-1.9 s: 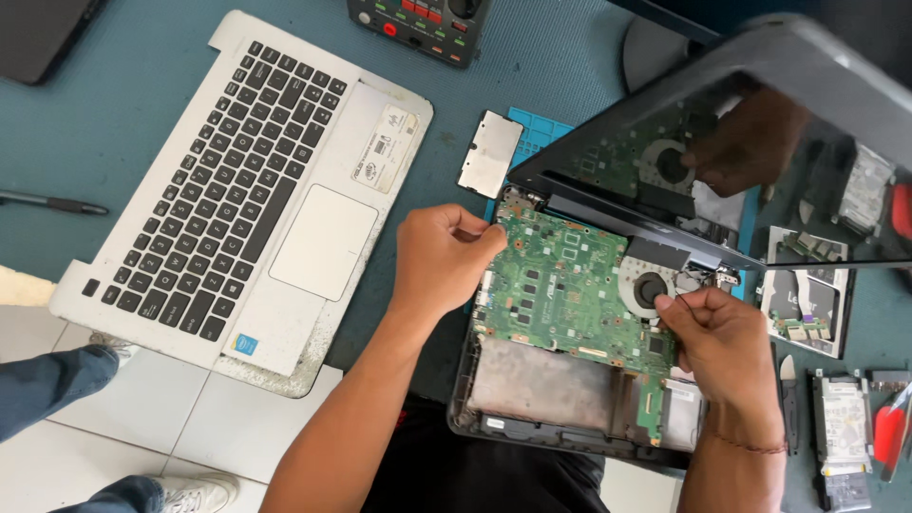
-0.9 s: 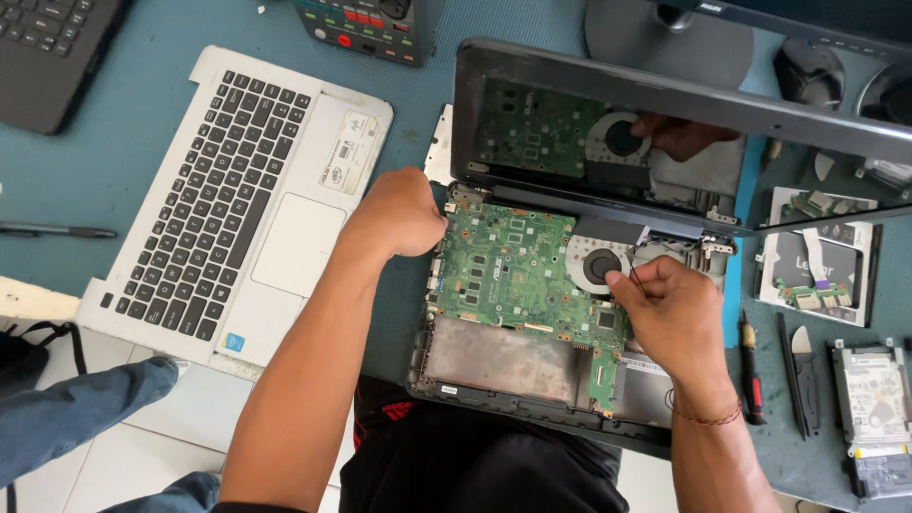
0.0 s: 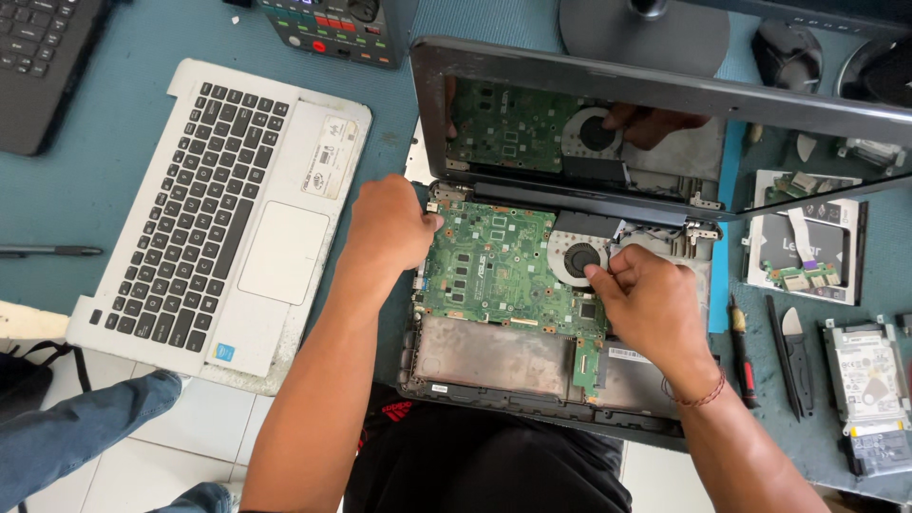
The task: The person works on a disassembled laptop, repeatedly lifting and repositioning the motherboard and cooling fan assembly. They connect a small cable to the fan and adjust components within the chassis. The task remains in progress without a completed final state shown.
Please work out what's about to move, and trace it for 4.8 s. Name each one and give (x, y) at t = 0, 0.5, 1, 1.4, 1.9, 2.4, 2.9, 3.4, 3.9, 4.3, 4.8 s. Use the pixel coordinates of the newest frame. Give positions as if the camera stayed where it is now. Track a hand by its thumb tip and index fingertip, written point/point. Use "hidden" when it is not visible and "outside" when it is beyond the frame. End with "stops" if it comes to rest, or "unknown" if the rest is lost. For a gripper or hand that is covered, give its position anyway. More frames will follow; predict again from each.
left hand: (428, 223)/(411, 231) (424, 276)/(415, 238) (428, 295)/(414, 254) (548, 351)/(565, 299) (555, 324)/(549, 325) (552, 327)/(551, 320) (560, 335)/(552, 319) (541, 342)/(549, 302) (586, 294)/(595, 258) (588, 291)/(595, 257) (590, 289)/(585, 264)
right hand: (597, 283)/(611, 290) (585, 282)/(611, 287) (606, 300)/(612, 288) (587, 290)/(590, 247) (592, 298)/(582, 256) (592, 291)/(589, 250) (611, 276)/(622, 240) (629, 314)/(629, 293) (618, 308)/(617, 288) (618, 307)/(610, 288) (637, 292)/(630, 274)

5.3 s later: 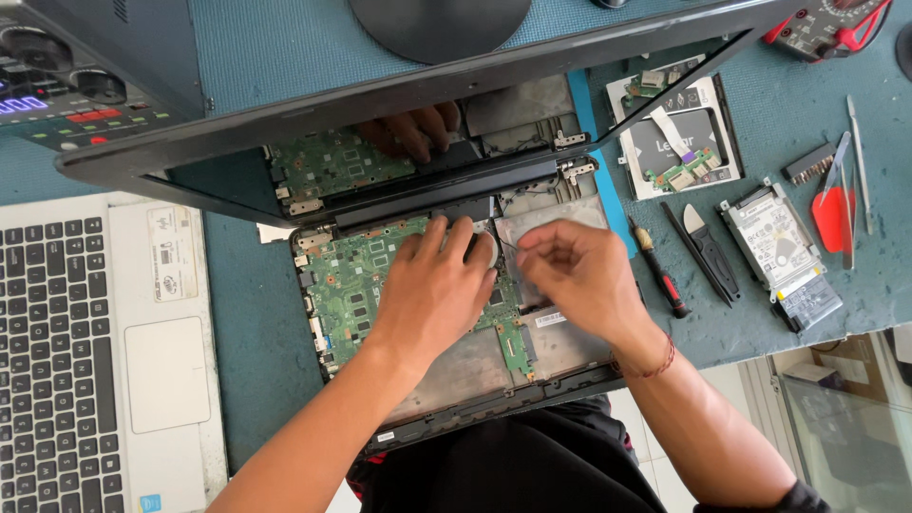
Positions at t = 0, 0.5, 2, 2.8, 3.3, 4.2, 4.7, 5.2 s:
left hand: (488, 278)/(483, 249) (483, 279)/(498, 272) (458, 308)/(455, 302) (473, 293)/(471, 295) (467, 294)/(460, 303) (490, 298)/(477, 308) (490, 294)/(479, 295) (483, 291)/(496, 275)
right hand: (529, 272)/(520, 253) (512, 303)/(504, 287) (497, 278)/(501, 280) (500, 275)/(505, 277) (502, 268)/(503, 270) (500, 290)/(496, 294) (513, 286)/(503, 292) (517, 259)/(511, 254)

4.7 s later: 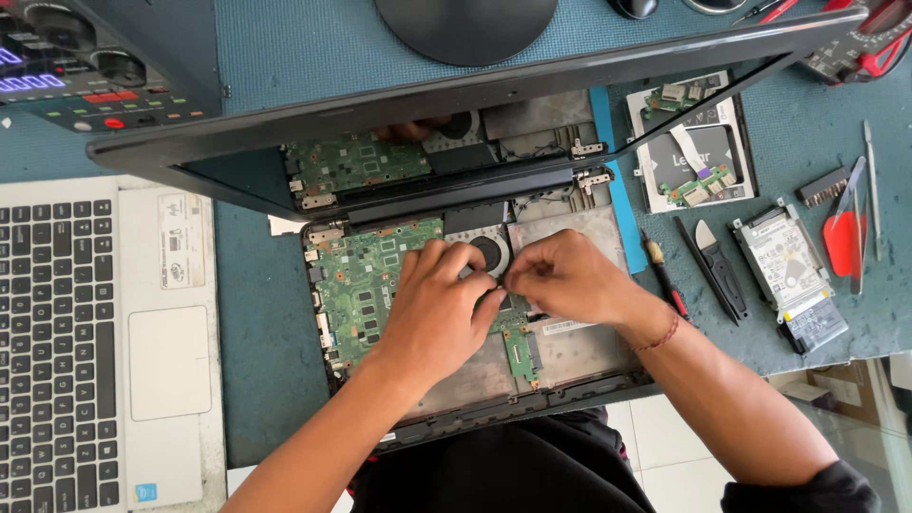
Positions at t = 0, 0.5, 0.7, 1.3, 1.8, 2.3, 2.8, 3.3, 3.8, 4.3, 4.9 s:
left hand: (500, 299)/(489, 299) (494, 296)/(507, 281) (492, 295)/(501, 293) (506, 284)/(505, 284) (493, 290)/(506, 283) (492, 290)/(493, 287) (488, 288)/(496, 305) (498, 285)/(505, 298) (500, 297)/(499, 288) stops
right hand: (523, 292)/(512, 298) (529, 265)/(523, 260) (523, 268)/(518, 264) (538, 235)/(531, 235) (526, 269)/(515, 265) (512, 276)/(513, 285) (517, 278)/(511, 280) (523, 282)/(516, 282) (537, 274)/(522, 263) (525, 280)/(522, 282) (529, 280)/(529, 276)

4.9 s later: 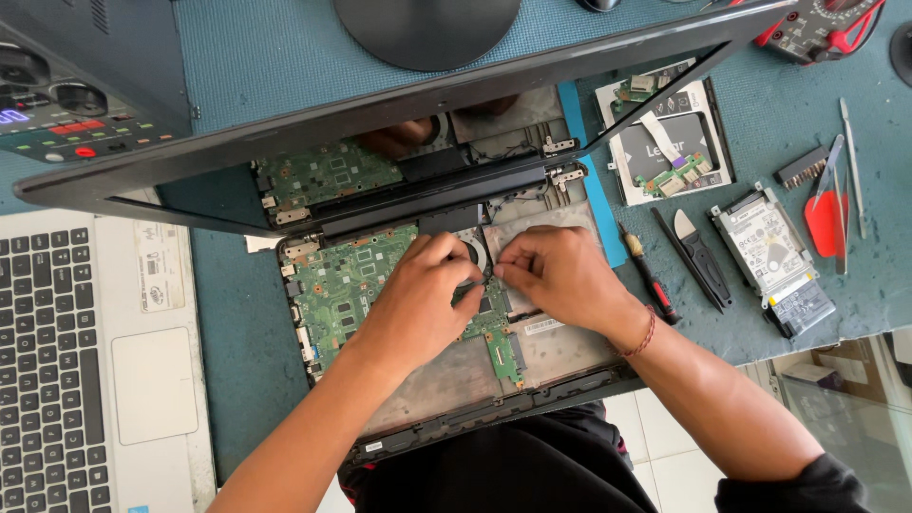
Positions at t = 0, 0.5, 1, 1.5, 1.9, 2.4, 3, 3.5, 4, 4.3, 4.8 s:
left hand: (483, 295)/(478, 291) (488, 290)/(484, 294) (483, 297)/(476, 287) (490, 296)/(475, 280) (492, 294)/(479, 281) (474, 294)/(477, 288) (471, 310)/(481, 295) (478, 300)/(477, 298) (471, 298)/(473, 300) (468, 312)/(462, 318) (475, 308)/(462, 319)
right hand: (507, 280)/(507, 277) (501, 273)/(502, 269) (502, 272)/(498, 272) (523, 285)/(502, 287) (527, 297)/(496, 285) (523, 292)/(497, 275) (514, 282)/(494, 279) (492, 290)/(485, 288) (492, 287)/(496, 289) (515, 275)/(489, 284) (512, 271)/(491, 282)

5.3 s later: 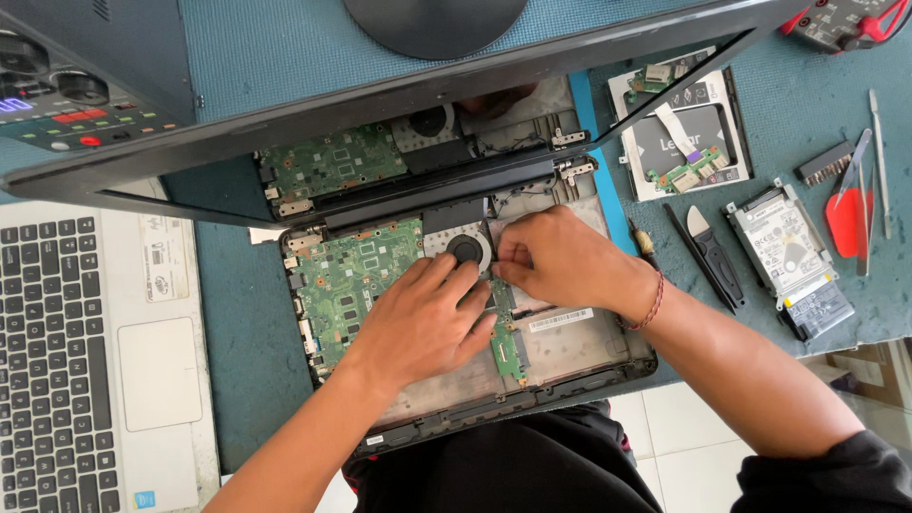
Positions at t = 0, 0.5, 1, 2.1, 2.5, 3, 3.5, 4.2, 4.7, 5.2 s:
left hand: (498, 317)/(479, 304) (498, 329)/(483, 303) (497, 325)/(480, 303) (500, 336)/(480, 301) (499, 337)/(478, 303) (507, 333)/(480, 308) (503, 320)/(479, 306) (488, 331)/(469, 303) stops
right hand: (503, 279)/(511, 279) (508, 274)/(505, 276) (506, 278)/(505, 278) (505, 269)/(510, 274) (504, 269)/(509, 275) (504, 269)/(508, 275) (498, 292)/(507, 277) (494, 296)/(505, 282) (492, 272)/(489, 274) (510, 266)/(501, 277)

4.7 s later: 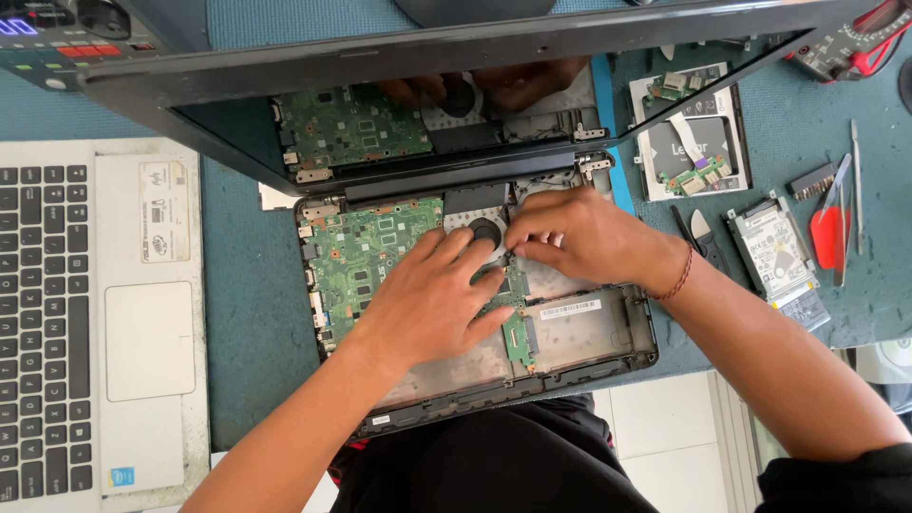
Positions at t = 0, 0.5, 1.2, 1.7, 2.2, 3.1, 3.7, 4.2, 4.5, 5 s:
left hand: (511, 315)/(495, 285) (511, 312)/(494, 284) (506, 311)/(490, 281) (512, 313)/(483, 287) (508, 317)/(483, 283) (510, 324)/(491, 279) (504, 326)/(491, 283) (510, 329)/(492, 291) (513, 326)/(494, 285) (491, 323)/(480, 285)
right hand: (516, 253)/(514, 255) (531, 249)/(520, 261) (517, 262)/(516, 258) (517, 265)/(517, 260) (519, 264)/(518, 260) (520, 277)/(530, 283) (511, 275)/(525, 279) (505, 276)/(529, 282) (500, 277)/(528, 281) (508, 266)/(532, 281)

